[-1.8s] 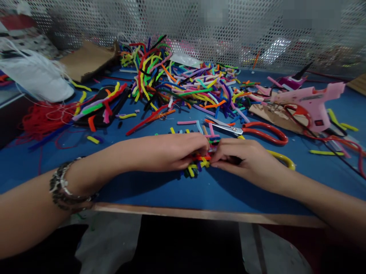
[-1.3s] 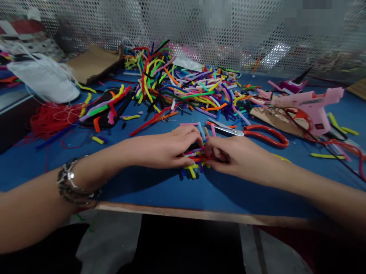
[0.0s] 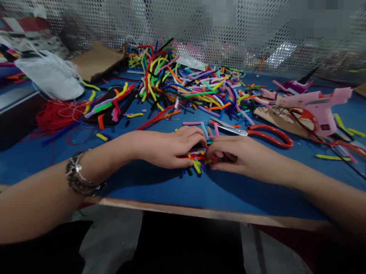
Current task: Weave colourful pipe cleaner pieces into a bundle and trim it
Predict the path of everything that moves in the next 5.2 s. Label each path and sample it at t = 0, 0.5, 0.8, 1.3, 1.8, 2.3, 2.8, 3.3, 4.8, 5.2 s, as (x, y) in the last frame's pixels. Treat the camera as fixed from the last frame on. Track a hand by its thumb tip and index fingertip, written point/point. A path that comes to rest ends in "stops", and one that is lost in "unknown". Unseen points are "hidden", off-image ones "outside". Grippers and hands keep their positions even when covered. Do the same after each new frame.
right hand: (211, 169)/(212, 165) (212, 166)/(207, 162) (210, 161)/(208, 164) (209, 162)/(207, 159) (201, 173)/(201, 168) (204, 161)/(205, 164) (204, 160)/(205, 162) (205, 169)/(202, 164) (204, 163)/(201, 167) (200, 173)/(205, 165)

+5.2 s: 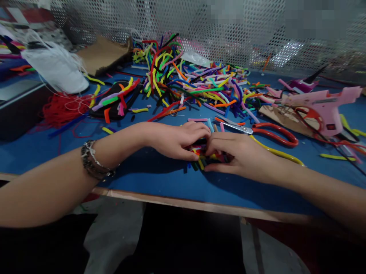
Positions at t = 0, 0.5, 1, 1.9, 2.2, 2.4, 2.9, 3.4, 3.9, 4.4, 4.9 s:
woven multicolour pipe cleaner bundle: (201, 153) (198, 152) (197, 152) (193, 150) (194, 150) (194, 149) (202, 142) (215, 149) (215, 150) (214, 150) (222, 146)
left hand: (200, 159)/(208, 150) (199, 161)/(210, 144) (199, 161)/(209, 146) (194, 157)/(213, 150) (193, 157)/(211, 151) (194, 158)/(213, 147) (200, 154)/(226, 135) (206, 161)/(203, 161) (202, 164)/(201, 169) stops
right hand: (206, 169)/(211, 161) (202, 152)/(206, 156) (203, 152)/(204, 153) (199, 152)/(197, 152) (198, 152)/(199, 151) (199, 152)/(198, 152) (209, 166)/(203, 159) (215, 179)/(213, 161) (219, 172)/(211, 165) (213, 159)/(215, 159) (213, 182)/(210, 169)

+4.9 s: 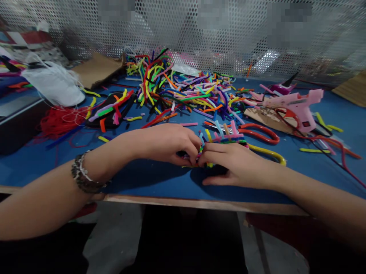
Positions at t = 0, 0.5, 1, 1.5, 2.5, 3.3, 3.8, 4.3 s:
woven multicolour pipe cleaner bundle: (209, 146) (207, 149) (212, 146) (213, 146) (203, 144) (237, 111) (217, 115) (204, 101)
left hand: (191, 165)/(193, 169) (188, 163)/(193, 169) (187, 163)/(194, 168) (186, 163)/(193, 168) (202, 137)/(199, 134) (225, 174)/(231, 128) (211, 132)/(219, 129) (192, 110)/(203, 109)
right hand: (203, 180)/(201, 169) (198, 161)/(204, 160) (207, 165)/(199, 161) (205, 167)/(196, 167) (224, 149)/(214, 143) (254, 123)/(247, 104) (270, 122)/(260, 92) (259, 149)/(250, 141)

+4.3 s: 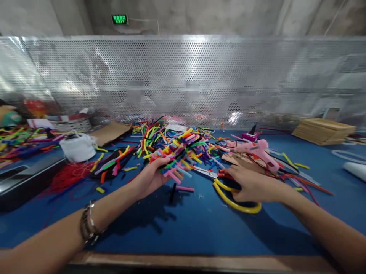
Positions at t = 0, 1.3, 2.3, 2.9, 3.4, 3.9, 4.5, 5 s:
woven multicolour pipe cleaner bundle: (178, 155) (189, 170) (194, 180) (191, 170) (173, 147) (166, 141) (178, 149) (183, 154)
scissors with red and yellow handles: (226, 181) (227, 187) (227, 187) (227, 187) (221, 179) (233, 161) (226, 173) (225, 172)
left hand: (171, 161)/(177, 160) (183, 175)/(196, 168) (189, 192)/(198, 197) (184, 179)/(196, 176) (165, 154)/(174, 151) (158, 149)/(167, 145) (164, 154)/(174, 151) (169, 160)/(180, 154)
right hand: (234, 190)/(227, 183) (219, 171)/(220, 175) (216, 170)/(210, 169) (219, 165)/(213, 164) (228, 185)/(230, 184) (221, 168)/(223, 159) (217, 189)/(214, 159) (216, 186)/(213, 159)

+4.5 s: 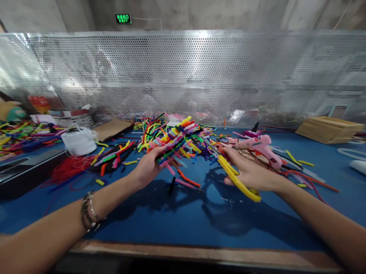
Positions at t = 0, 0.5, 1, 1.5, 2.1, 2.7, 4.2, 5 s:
woven multicolour pipe cleaner bundle: (178, 142) (184, 147) (184, 148) (185, 149) (182, 147) (185, 151) (189, 202) (192, 201)
scissors with red and yellow handles: (228, 166) (227, 166) (228, 164) (230, 164) (229, 162) (227, 165) (223, 173) (223, 173)
left hand: (165, 147)/(174, 144) (169, 153)/(181, 147) (172, 157)/(182, 151) (173, 157)/(182, 151) (171, 155)/(182, 150) (174, 158)/(181, 154) (184, 184)/(186, 172) (188, 197)/(198, 195)
right hand: (218, 182)/(215, 153) (217, 180)/(215, 154) (218, 174)/(214, 157) (220, 166)/(226, 171) (219, 166)/(228, 173) (217, 175)/(216, 164) (216, 187)/(208, 158) (205, 201)/(200, 200)

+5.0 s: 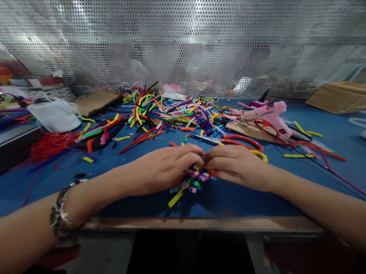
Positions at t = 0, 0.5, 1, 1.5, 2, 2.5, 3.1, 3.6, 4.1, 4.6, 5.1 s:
woven multicolour pipe cleaner bundle: (193, 176) (189, 171) (190, 169) (189, 169) (190, 169) (188, 169) (189, 168) (191, 168) (189, 168) stops
left hand: (189, 172)/(200, 170) (190, 184)/(201, 187) (191, 185)/(201, 195) (190, 185)/(197, 196) (192, 184)/(200, 197) (194, 184)/(201, 192) (198, 186)/(205, 190) (198, 185)/(202, 189) (195, 187)/(198, 197) (194, 191)/(196, 196) (193, 189)/(197, 195)
right hand: (208, 176)/(202, 174) (216, 193)/(211, 181) (210, 185)/(207, 187) (207, 181)/(208, 182) (212, 188)/(209, 186) (205, 180)/(208, 184) (209, 180)/(210, 187) (214, 189)/(212, 192) (209, 192)/(205, 195) (200, 182)/(201, 182) (203, 186)/(200, 189)

